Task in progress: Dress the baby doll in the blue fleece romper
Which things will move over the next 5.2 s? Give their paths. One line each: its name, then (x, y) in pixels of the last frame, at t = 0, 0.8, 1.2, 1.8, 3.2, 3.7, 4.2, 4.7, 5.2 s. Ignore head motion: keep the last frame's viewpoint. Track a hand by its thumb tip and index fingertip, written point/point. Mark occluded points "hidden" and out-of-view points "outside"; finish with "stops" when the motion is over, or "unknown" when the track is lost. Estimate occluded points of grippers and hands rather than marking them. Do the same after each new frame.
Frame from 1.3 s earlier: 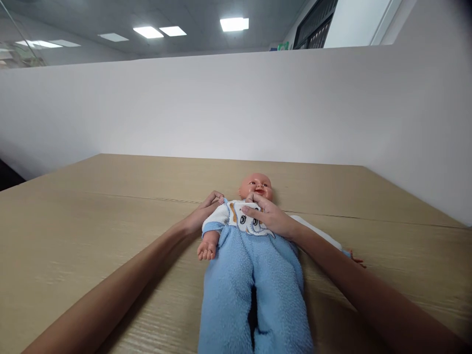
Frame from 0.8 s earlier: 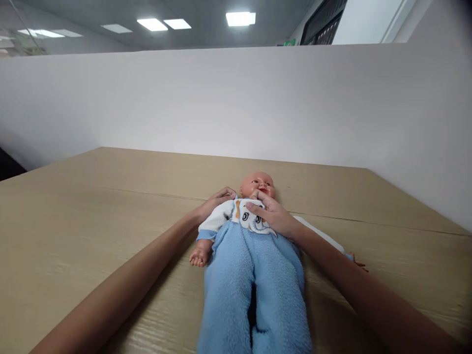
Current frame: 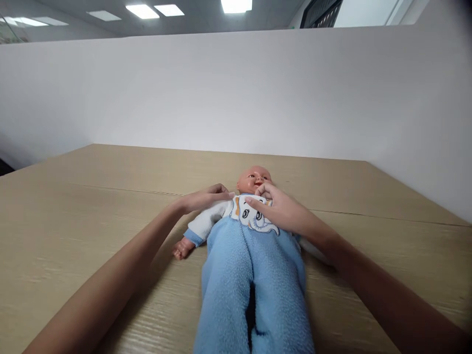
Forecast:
left hand: (237, 197)/(230, 199) (291, 209)/(286, 209) (299, 219)/(295, 218) (311, 225)/(313, 219) (281, 201)/(279, 200) (275, 195)/(274, 191) (273, 200)/(274, 198) (276, 203)/(274, 204) (275, 194)/(269, 194)
right hand: (245, 198)/(256, 200) (324, 260)/(325, 234) (341, 275)/(334, 246) (295, 218)/(300, 205) unknown

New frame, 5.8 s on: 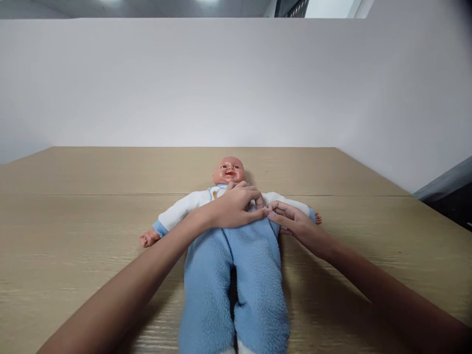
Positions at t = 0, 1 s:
left hand: (270, 211)/(260, 213) (278, 216)/(285, 200)
right hand: (268, 213)/(268, 216) (304, 220)/(305, 199)

